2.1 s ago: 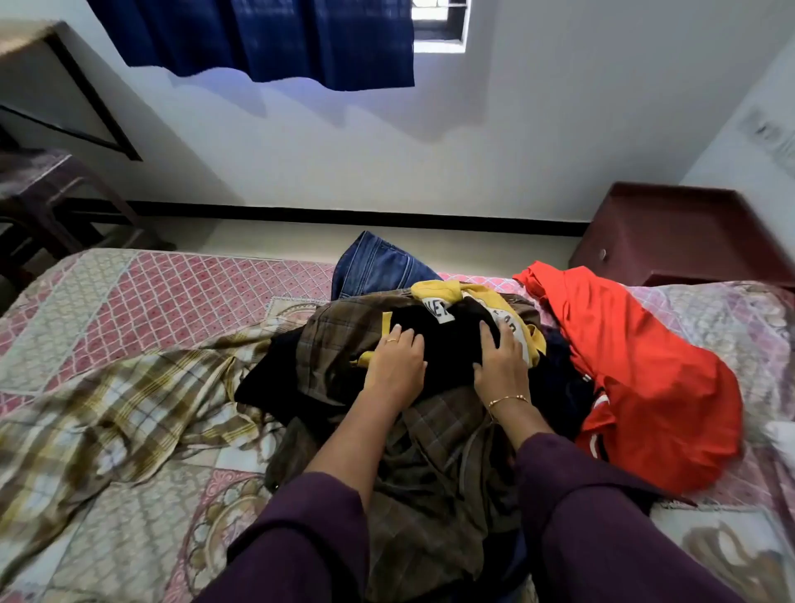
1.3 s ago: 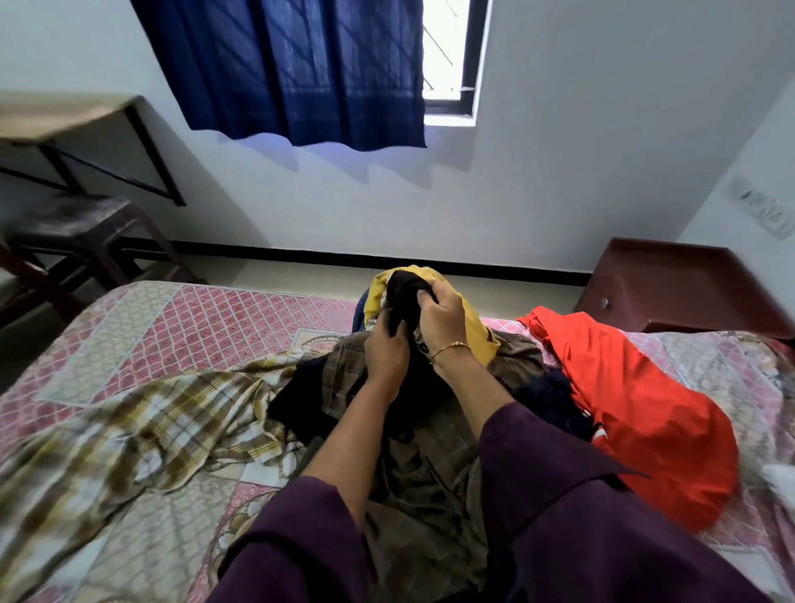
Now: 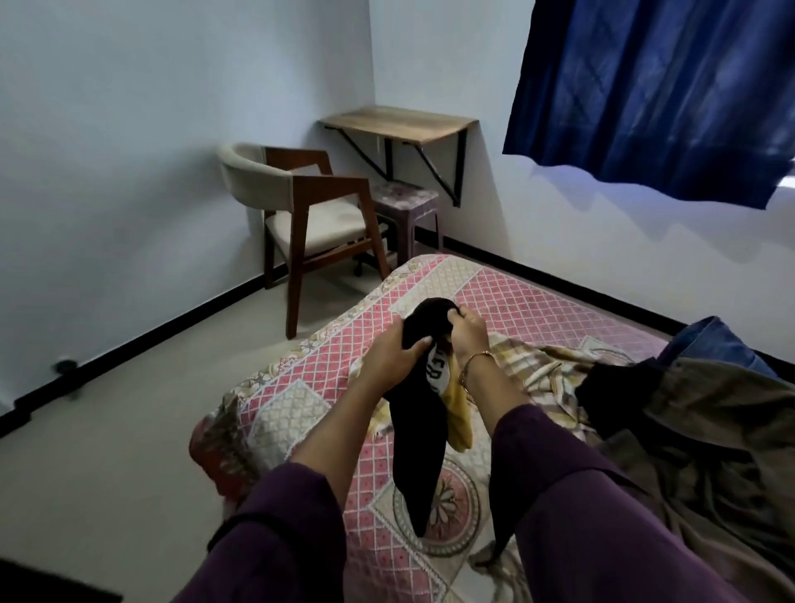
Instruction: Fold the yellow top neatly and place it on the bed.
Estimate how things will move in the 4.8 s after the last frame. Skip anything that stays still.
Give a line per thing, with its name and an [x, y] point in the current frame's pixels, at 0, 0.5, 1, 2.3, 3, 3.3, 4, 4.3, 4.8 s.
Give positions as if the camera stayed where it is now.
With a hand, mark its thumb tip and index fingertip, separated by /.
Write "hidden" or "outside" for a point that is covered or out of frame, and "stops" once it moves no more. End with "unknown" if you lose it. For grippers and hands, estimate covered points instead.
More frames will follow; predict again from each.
yellow and black top with white lettered band: [429, 392] [416, 395] [420, 396] [651, 335] [555, 297] [508, 235] [495, 258] [469, 262] [472, 266]
yellow, olive and white plaid cloth: [522, 379] [486, 360] [482, 369] [755, 346] [666, 229] stops
left hand: [421, 338]/[410, 336] [398, 346]/[394, 340] [414, 350]/[418, 346] [661, 271]/[671, 263] [565, 187]/[580, 194] [510, 211]/[491, 182] [485, 125]/[496, 132] [508, 121]/[529, 125] [477, 144]/[455, 117]
right hand: [452, 316]/[447, 316] [465, 378]/[462, 380] [459, 371]/[462, 388] outside [632, 220]/[619, 208] [567, 155]/[556, 148] [545, 160]/[534, 158] [501, 146]/[502, 154] [507, 133]/[502, 134]

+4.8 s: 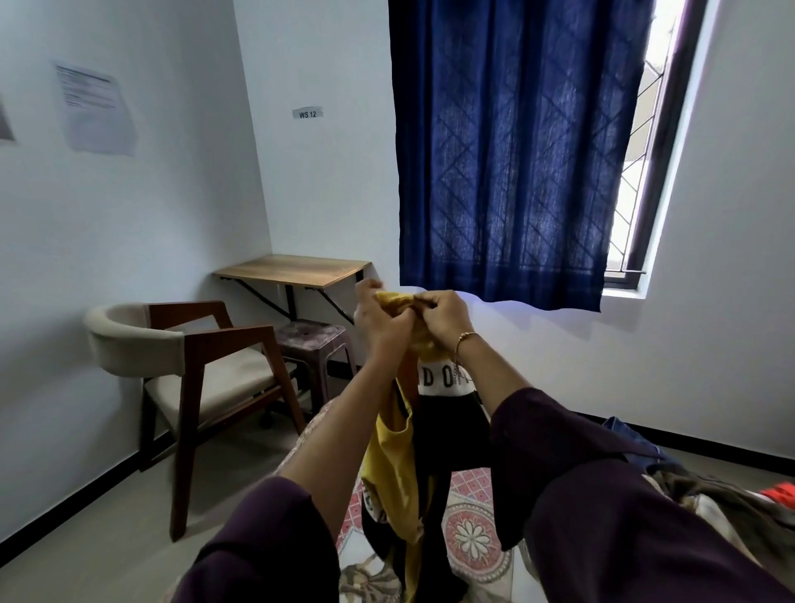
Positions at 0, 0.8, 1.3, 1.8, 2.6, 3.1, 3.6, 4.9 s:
yellow and black top with white lettered band: [416, 435] [427, 457] [386, 490] [386, 460] [424, 486] [448, 478] [447, 483] [422, 475]
left hand: [397, 310]/[372, 288] [331, 397]/[331, 390] [304, 392]/[307, 420] [334, 315]/[353, 326] [380, 388]/[383, 374] [419, 424]/[406, 412] [427, 437]/[407, 422] [368, 399]/[371, 406]
right hand: [423, 297]/[417, 296] [472, 300]/[474, 314] [469, 382]/[448, 382] [456, 319]/[416, 326] [485, 388]/[475, 384] [479, 422]/[478, 419] [485, 443]/[482, 433] [380, 440]/[371, 442]

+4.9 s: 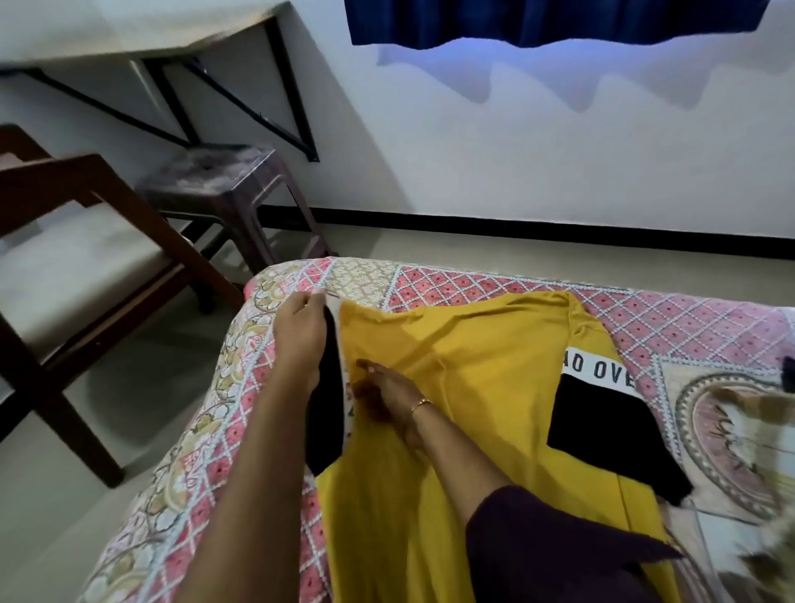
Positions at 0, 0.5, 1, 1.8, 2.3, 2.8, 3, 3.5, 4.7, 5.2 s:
yellow and black top with white lettered band: [472, 441] [497, 449] [495, 455] [495, 456] [525, 463] [468, 472] [479, 473] [476, 463] [480, 453] [487, 531]
left hand: [317, 291]/[328, 307] [465, 358]/[478, 346] [398, 330]/[395, 323] [462, 312]/[465, 307] [569, 357]/[581, 374] [505, 372]/[474, 366] [493, 356]/[471, 378] [416, 303]/[399, 309] [515, 346]/[500, 355] [563, 511]/[555, 538]
right hand: [364, 369]/[344, 375] [464, 328]/[453, 354] [499, 375]/[498, 365] [580, 390]/[590, 385] [564, 367]/[552, 369] [501, 481]/[496, 480] [527, 440]/[524, 447] [528, 311]/[532, 312] [553, 364]/[557, 348] outside/[585, 570]

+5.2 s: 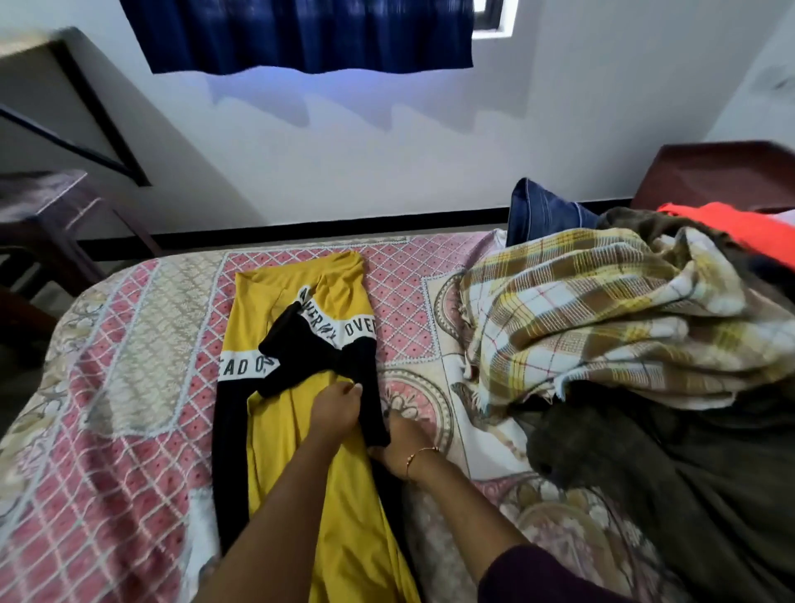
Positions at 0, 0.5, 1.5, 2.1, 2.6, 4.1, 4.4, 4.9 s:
yellow and black top with white lettered band: [302, 416] [322, 481] [308, 472] [275, 502] [275, 495] outside outside outside
left hand: [355, 385]/[354, 407] [301, 455]/[300, 452] outside/[125, 549] outside [264, 559]/[275, 586] outside outside outside
right hand: [368, 449]/[377, 421] [392, 467]/[392, 474] [366, 534]/[412, 491] [382, 565]/[393, 546] outside outside outside outside

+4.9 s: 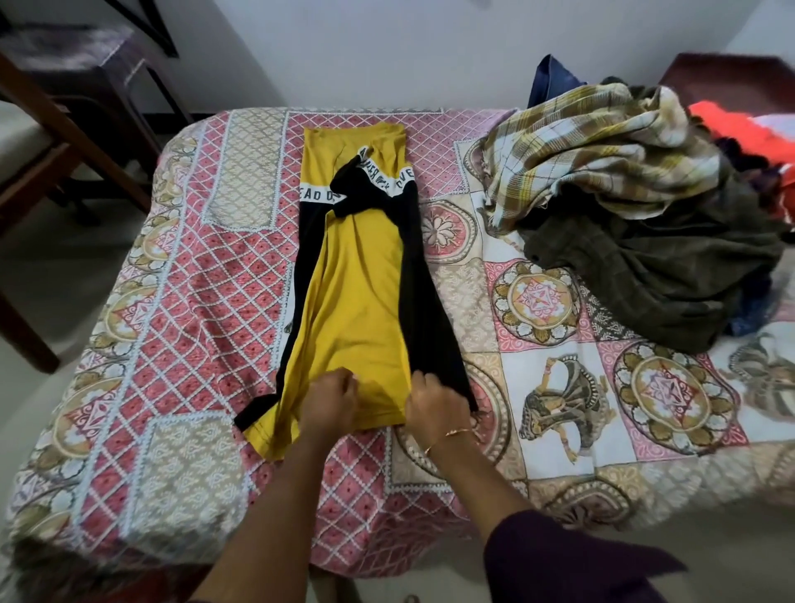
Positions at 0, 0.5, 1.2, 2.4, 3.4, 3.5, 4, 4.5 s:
yellow and black top with white lettered band: [360, 296] [362, 288] [371, 256] [362, 260] [361, 289] [358, 286] [360, 279] [345, 283]
left hand: [357, 378]/[354, 395] [382, 322]/[384, 327] [396, 210]/[397, 212] [381, 259]/[373, 266] [364, 353]/[351, 357] [330, 353]/[316, 348] [283, 376]/[275, 385] [263, 395]/[252, 402]
right hand: [416, 396]/[421, 383] [413, 353]/[419, 357] [398, 233]/[411, 233] [401, 289]/[406, 297] [431, 383]/[426, 361] [397, 362]/[390, 352] [295, 343]/[306, 341] [274, 361]/[262, 367]

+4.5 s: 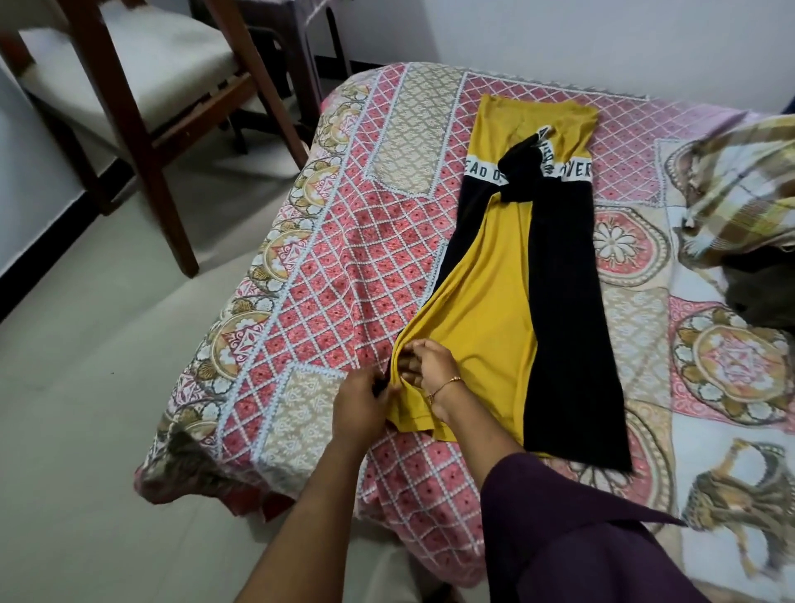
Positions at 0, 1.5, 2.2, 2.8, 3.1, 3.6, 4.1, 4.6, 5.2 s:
yellow and black top with white lettered band: [512, 286] [517, 294] [534, 298] [530, 296] [519, 279] [516, 244] [533, 241] [531, 262] [530, 266]
left hand: [396, 378]/[383, 380] [386, 367]/[387, 385] [487, 436]/[475, 404] [468, 332]/[461, 330] [481, 231]/[476, 237] [496, 192]/[490, 192] [521, 178]/[515, 194] [502, 231]/[489, 243] [466, 278]/[465, 288]
right hand: [413, 346]/[404, 350] [406, 371]/[398, 385] [543, 429]/[549, 434] [528, 348]/[520, 347] [516, 270]/[509, 271] [488, 219]/[487, 227] [530, 224]/[509, 239] [535, 268]/[520, 270] [519, 267]/[522, 272]

